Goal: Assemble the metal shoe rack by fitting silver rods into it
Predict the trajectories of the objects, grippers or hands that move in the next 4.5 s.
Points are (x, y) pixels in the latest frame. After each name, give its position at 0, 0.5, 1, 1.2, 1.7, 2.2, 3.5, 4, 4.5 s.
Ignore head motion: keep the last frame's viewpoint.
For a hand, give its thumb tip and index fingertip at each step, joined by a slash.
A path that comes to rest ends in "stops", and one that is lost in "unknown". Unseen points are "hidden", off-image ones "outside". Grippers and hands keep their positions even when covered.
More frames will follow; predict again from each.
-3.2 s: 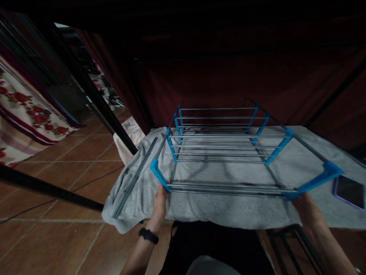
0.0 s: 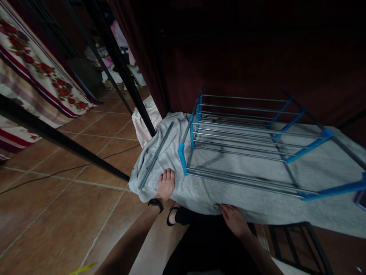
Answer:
silver metal rod: (157, 155) (157, 155) (157, 155) (157, 155) (157, 155) (156, 155) (152, 163) (191, 194) (240, 234)
left hand: (171, 178)/(173, 172) (172, 178)/(173, 172) (172, 178)/(173, 173) (171, 178)/(173, 173) (171, 180)/(174, 172) (153, 178)/(153, 171) (166, 211)/(170, 213) unknown
right hand: (224, 211)/(218, 208) (218, 210)/(218, 204) (229, 219)/(221, 211) (232, 220)/(224, 212) (231, 226)/(226, 214) (231, 225)/(226, 213) (233, 227)/(226, 214) (248, 233)/(243, 224) (280, 252)/(271, 239)

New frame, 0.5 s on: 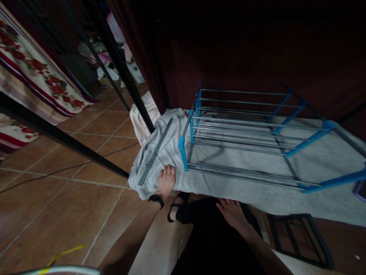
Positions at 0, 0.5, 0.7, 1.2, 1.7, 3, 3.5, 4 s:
silver metal rod: (157, 151) (157, 151) (157, 151) (157, 151) (156, 151) (152, 159) (192, 189) (242, 226)
left hand: (172, 174)/(174, 168) (172, 173)/(174, 168) (172, 173)/(173, 169) (171, 175)/(175, 167) (154, 174)/(153, 167) (167, 206)/(171, 208) unknown
right hand: (219, 204)/(219, 199) (231, 213)/(223, 205) (234, 214)/(225, 206) (233, 220)/(228, 208) (233, 219)/(228, 207) (235, 220)/(228, 208) (250, 225)/(245, 217) (283, 243)/(274, 231)

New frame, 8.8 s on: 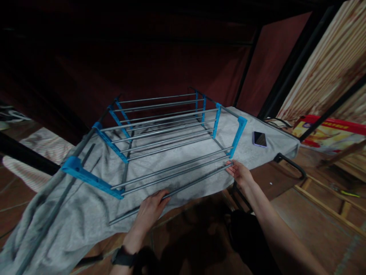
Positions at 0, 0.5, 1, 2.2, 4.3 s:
silver metal rod: (183, 187) (190, 185) (191, 185) (205, 173) (169, 190)
left hand: (168, 198)/(171, 195) (169, 199)/(173, 195) (170, 199)/(173, 196) (155, 190)/(153, 188) (174, 186)/(177, 186)
right hand: (232, 163)/(233, 162) (230, 165)/(230, 163) (221, 169)/(221, 167) (223, 168)/(225, 167) unknown

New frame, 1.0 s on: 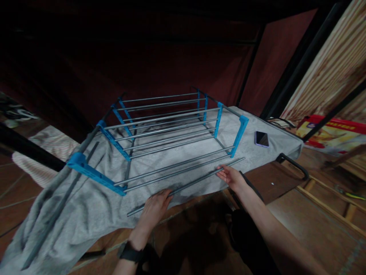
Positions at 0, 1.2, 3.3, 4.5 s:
silver metal rod: (192, 183) (206, 172) (170, 187) (181, 186)
left hand: (170, 197)/(174, 194) (156, 187)/(154, 185) (175, 184)/(178, 183) (167, 198)/(171, 193)

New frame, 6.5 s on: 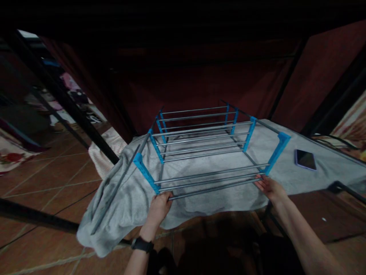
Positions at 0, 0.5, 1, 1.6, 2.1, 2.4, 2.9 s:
left hand: (170, 201)/(173, 199) (163, 199)/(160, 197) (158, 197)/(158, 193) (162, 197)/(161, 194) (162, 195)/(159, 196) (162, 194)/(159, 195) (164, 193)/(162, 194)

